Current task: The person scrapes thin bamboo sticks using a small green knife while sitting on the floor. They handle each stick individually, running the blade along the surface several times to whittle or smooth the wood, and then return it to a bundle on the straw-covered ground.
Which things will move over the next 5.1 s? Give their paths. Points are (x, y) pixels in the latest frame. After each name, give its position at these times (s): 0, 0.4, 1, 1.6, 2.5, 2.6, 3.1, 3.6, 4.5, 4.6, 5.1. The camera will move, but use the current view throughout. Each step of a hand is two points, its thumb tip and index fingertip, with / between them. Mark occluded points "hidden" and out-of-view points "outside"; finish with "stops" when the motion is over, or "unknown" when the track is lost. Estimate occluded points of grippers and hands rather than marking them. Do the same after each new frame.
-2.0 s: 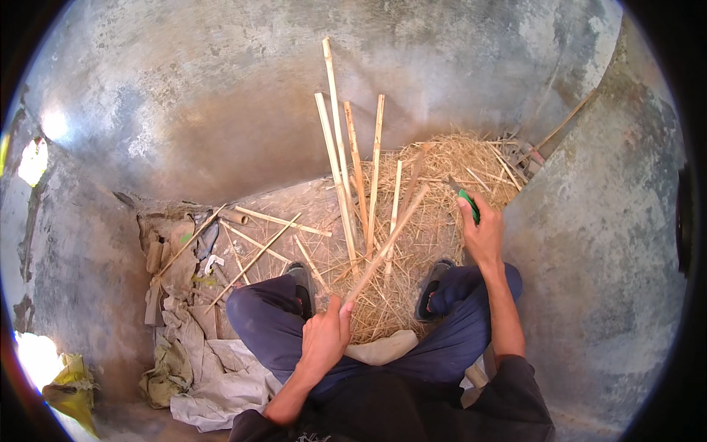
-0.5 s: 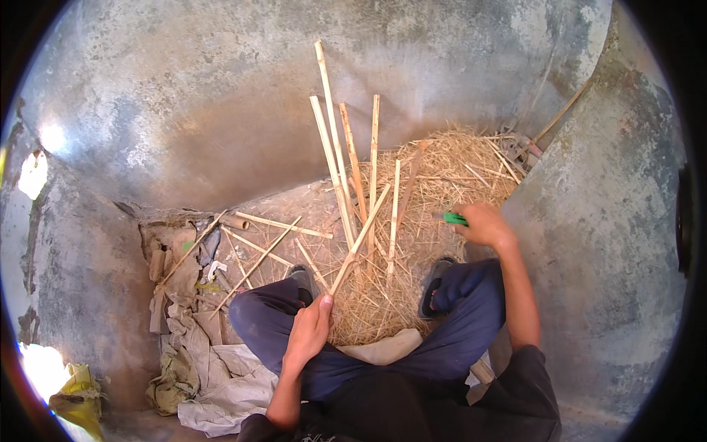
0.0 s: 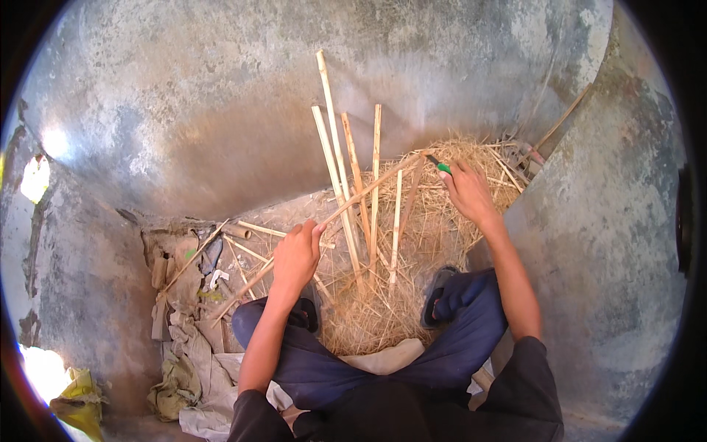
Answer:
green utility knife: (442, 167) (396, 215) (403, 204) (399, 205) (401, 199) (401, 192) (408, 211) (399, 219) (429, 191) (415, 207) (400, 217)
split bamboo stick: (323, 225) (307, 243) (326, 140) (333, 115) (394, 137) (398, 145) (401, 141) (411, 148) (419, 171) (413, 169) (408, 168)
left hand: (321, 226)/(313, 234) (352, 238)/(341, 240) (390, 244)/(382, 224) (385, 237)/(378, 217) (366, 228)/(377, 232) (368, 226)/(375, 227) (366, 228)/(364, 231) (370, 231)/(365, 236) (372, 245)/(367, 249) stops
right hand: (440, 176)/(450, 177) (390, 231)/(397, 226) (388, 199)/(389, 205) (381, 204)/(391, 209) (378, 208)/(387, 205) (391, 203)/(394, 208) (400, 218)/(406, 209) (393, 227)/(401, 215) (423, 194)/(429, 193) (409, 209)/(415, 205) (395, 223)/(402, 214)

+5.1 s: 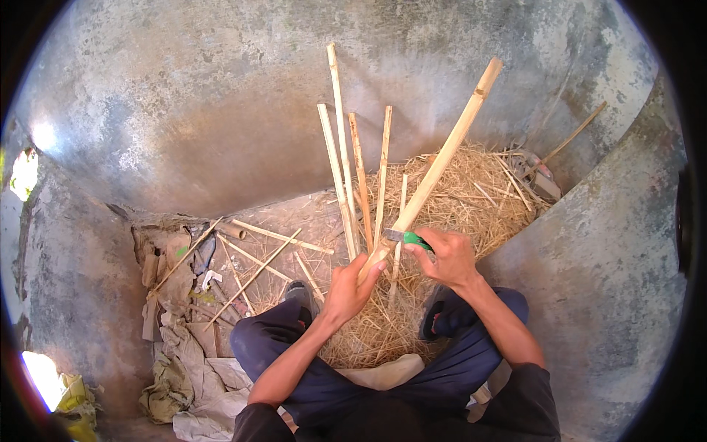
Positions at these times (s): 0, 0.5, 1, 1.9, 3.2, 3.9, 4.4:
green utility knife: (414, 240) (453, 197) (489, 191) (424, 226) (500, 188) (406, 248) (407, 246)
split bamboo stick: (425, 186) (427, 192) (437, 207) (401, 221) (424, 232) (397, 223) (397, 226)
left hand: (381, 264)/(375, 265) (382, 266)/(374, 269) (387, 275)/(379, 277) (383, 266)/(387, 272) (395, 288)/(393, 294) (384, 266)/(385, 269) (384, 267)/(382, 271)
right hand: (409, 246)/(416, 237) (454, 198)/(460, 195) (475, 186)/(473, 184) (414, 232)/(418, 228) (493, 179)/(494, 181) (400, 254)/(408, 243) (400, 251)/(408, 241)

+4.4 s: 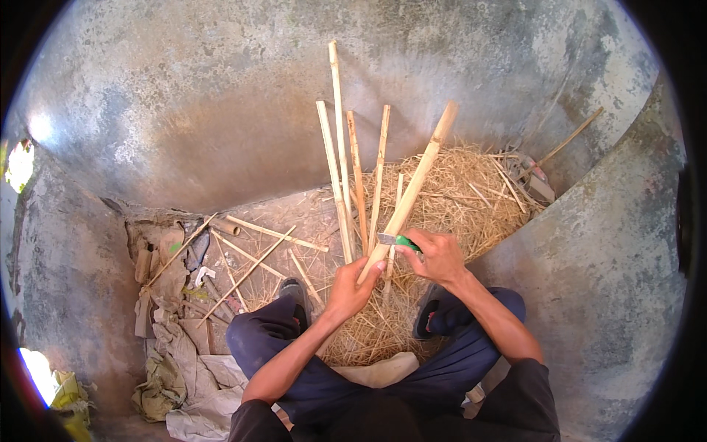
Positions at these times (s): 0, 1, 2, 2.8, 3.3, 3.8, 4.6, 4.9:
green utility knife: (405, 243) (472, 196) (481, 195) (441, 220) (429, 226) (426, 234) (409, 241) (404, 244)
split bamboo stick: (395, 223) (400, 222) (420, 225) (400, 237) (390, 235) (385, 234) (364, 234) (399, 232)
left hand: (382, 264)/(380, 268) (380, 270)/(377, 271) (386, 271)/(381, 269) (396, 274)/(392, 259) (392, 272)/(397, 265) (394, 275)/(401, 265) (307, 223)/(313, 206) (328, 243)/(338, 237)
right hand: (398, 248)/(406, 239) (461, 189)/(460, 197) (459, 188)/(457, 187) (407, 226)/(413, 223) (400, 239)/(397, 229) (395, 245)/(394, 233) (393, 247)/(386, 225) (408, 243)/(389, 232)

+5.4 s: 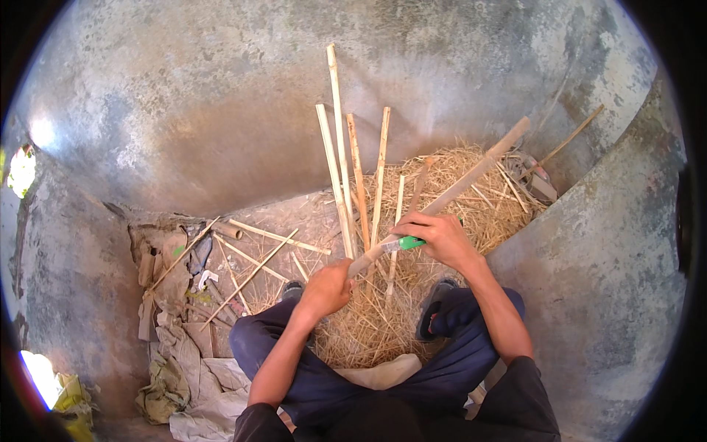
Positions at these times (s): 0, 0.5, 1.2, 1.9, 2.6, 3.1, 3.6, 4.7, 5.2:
green utility knife: (411, 242) (435, 224) (388, 257) (399, 248) (416, 220) (409, 229) (449, 192) (504, 175) (493, 180)
split bamboo stick: (431, 210) (391, 174) (409, 170) (417, 177) (414, 178) (402, 182) (415, 203) (419, 215) (371, 191)
left hand: (358, 279)/(352, 270) (375, 260)/(370, 257) (380, 262)/(374, 269) (379, 257)/(373, 270) (368, 252)/(372, 253) (372, 256)/(368, 264) (378, 266)/(375, 277) (361, 266)/(352, 269) (334, 250)/(325, 260)
right hand: (412, 241)/(398, 231) (423, 225)/(427, 218) (387, 266)/(393, 254) (394, 253)/(404, 243) (411, 226)/(422, 217) (403, 235)/(412, 225) (434, 198)/(444, 197) (500, 169)/(506, 171) (485, 173)/(491, 176)

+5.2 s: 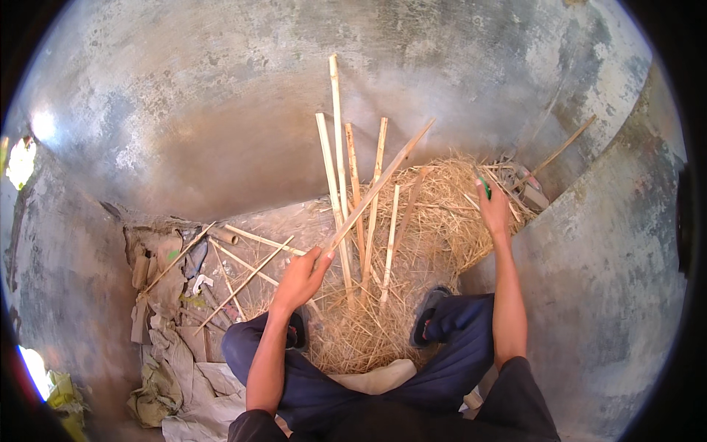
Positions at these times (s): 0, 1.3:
green utility knife: (486, 189) (447, 211)
split bamboo stick: (368, 198) (423, 199)
left hand: (332, 255)/(322, 264) (389, 288)/(387, 298)
right hand: (478, 182)/(483, 185) (420, 215)/(421, 215)

